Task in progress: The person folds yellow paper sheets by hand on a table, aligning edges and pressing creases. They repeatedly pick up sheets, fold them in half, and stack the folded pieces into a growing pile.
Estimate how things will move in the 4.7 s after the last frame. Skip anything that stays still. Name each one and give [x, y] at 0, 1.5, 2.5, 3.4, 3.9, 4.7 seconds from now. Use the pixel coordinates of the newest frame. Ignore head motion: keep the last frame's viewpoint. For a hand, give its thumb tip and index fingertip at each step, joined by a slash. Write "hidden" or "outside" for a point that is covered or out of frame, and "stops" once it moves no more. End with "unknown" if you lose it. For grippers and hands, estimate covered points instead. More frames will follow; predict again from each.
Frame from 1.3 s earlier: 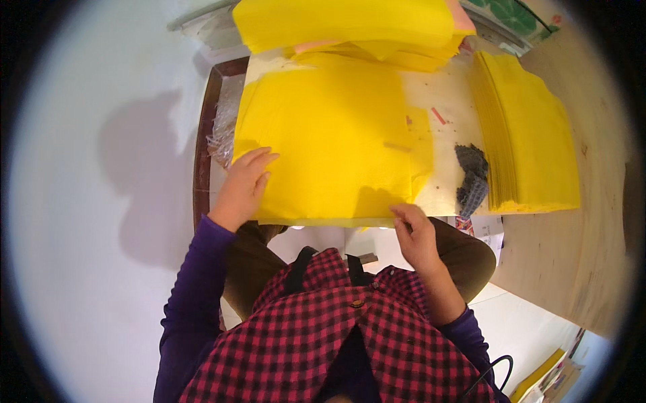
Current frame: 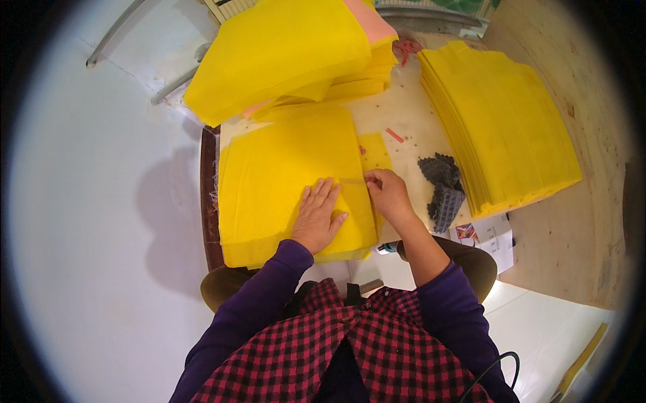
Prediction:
small pink paper strip: [352, 181] [352, 182] [366, 183] [406, 181] stops
right hand: [371, 182]/[368, 174] [362, 193]/[362, 181] [375, 185]/[376, 184] [371, 185]/[373, 170] [351, 187]/[355, 170] [350, 191]/[354, 161]

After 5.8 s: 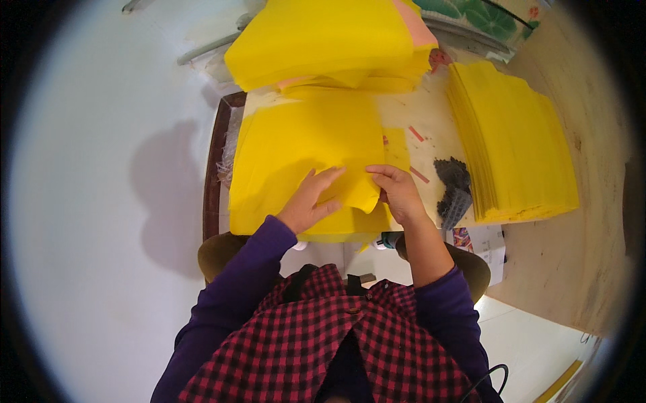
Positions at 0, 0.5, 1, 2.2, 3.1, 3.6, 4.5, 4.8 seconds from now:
left hand: [340, 205]/[342, 170] [302, 208]/[311, 193] [301, 219]/[308, 201] [306, 180]/[325, 187] [308, 177]/[318, 181] [309, 178]/[318, 181] [279, 177]/[315, 176] [272, 180]/[314, 175]
right hand: [373, 175]/[366, 169] [378, 183]/[373, 168] [382, 184]/[375, 170] [375, 175]/[373, 173] [437, 189]/[439, 183] [450, 191]/[453, 187] [376, 202]/[373, 194] [364, 225]/[366, 209]

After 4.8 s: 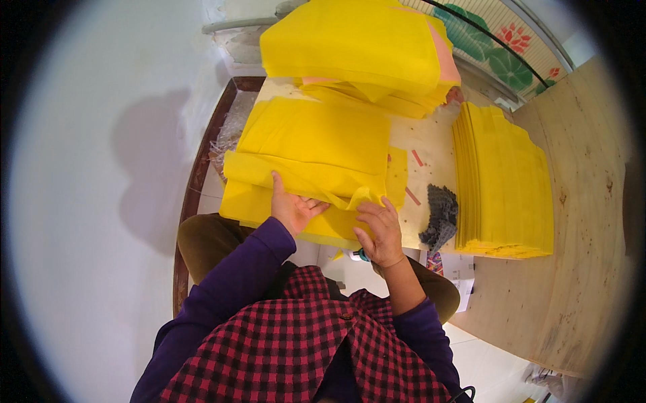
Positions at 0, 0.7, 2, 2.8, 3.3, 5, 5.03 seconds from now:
bundle of yellow paper sheets: [317, 153] [314, 156] [311, 163] [312, 161] [311, 158] [307, 165] [307, 166]
left hand: [272, 170]/[312, 175] [273, 175]/[301, 164] [279, 192]/[298, 185] [264, 192]/[261, 169] [285, 197]/[296, 159] [238, 196]/[234, 169] [238, 197]/[234, 170]
right hand: [354, 232]/[359, 217] [337, 227]/[340, 216] [341, 236]/[343, 218] [356, 200]/[363, 169] [355, 199]/[359, 188] [374, 221]/[382, 198] [373, 221]/[382, 198]

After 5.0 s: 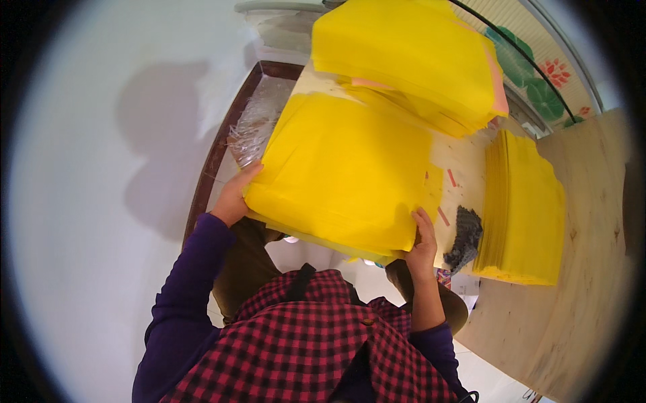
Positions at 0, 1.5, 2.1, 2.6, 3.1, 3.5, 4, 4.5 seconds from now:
left hand: [263, 194]/[262, 165] [262, 161]/[265, 163] [266, 154]/[269, 157] [264, 152]/[268, 151] [263, 153]/[263, 138] [263, 157]/[265, 141] [265, 160]/[264, 141] [266, 164]/[264, 143]
right hand: [401, 235]/[413, 214] [418, 204]/[418, 207] [416, 199]/[420, 194] [435, 201]/[439, 191] [441, 205]/[439, 195] [432, 203]/[438, 189] [350, 220]/[372, 187] [332, 215]/[356, 181]

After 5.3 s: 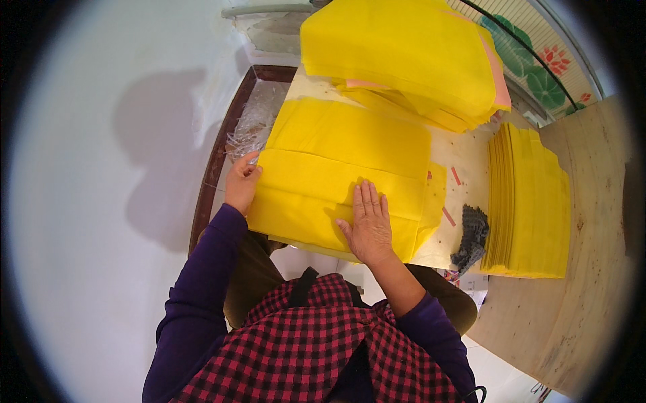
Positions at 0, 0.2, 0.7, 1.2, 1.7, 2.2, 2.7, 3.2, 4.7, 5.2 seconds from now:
left hand: [260, 169]/[259, 154] [261, 168]/[260, 153] [258, 170]/[259, 156] [368, 193]/[366, 167] [301, 169]/[283, 146] [335, 180]/[328, 152] [264, 172]/[254, 151] [260, 184]/[268, 182] [259, 168]/[263, 170] [279, 143]/[283, 136]

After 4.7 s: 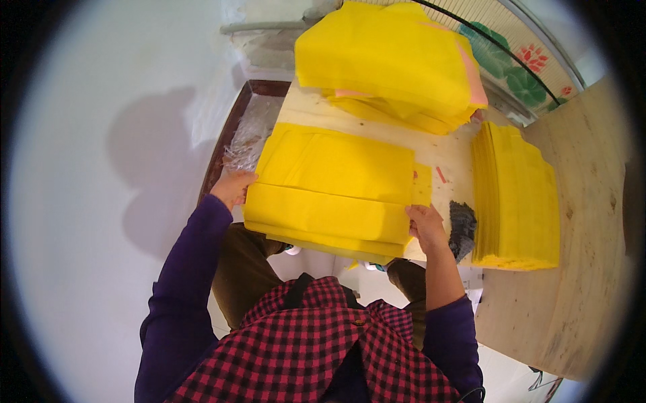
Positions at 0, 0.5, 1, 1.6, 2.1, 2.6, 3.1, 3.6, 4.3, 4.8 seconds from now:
left hand: [257, 173]/[261, 176] [275, 151]/[278, 145] [271, 151]/[276, 143] [267, 154]/[267, 145] [266, 156]/[266, 150] [258, 172]/[264, 164] [251, 174]/[260, 168] [271, 160]/[278, 147] [322, 186]/[320, 163] [320, 186]/[319, 164]
right hand: [407, 207]/[404, 210] [406, 178]/[404, 177] [406, 176]/[406, 173] [406, 171]/[407, 168] [405, 175]/[404, 169] [402, 187]/[404, 186] [405, 191]/[403, 191] [408, 194]/[403, 192] [415, 193]/[412, 182] [394, 197]/[410, 181]

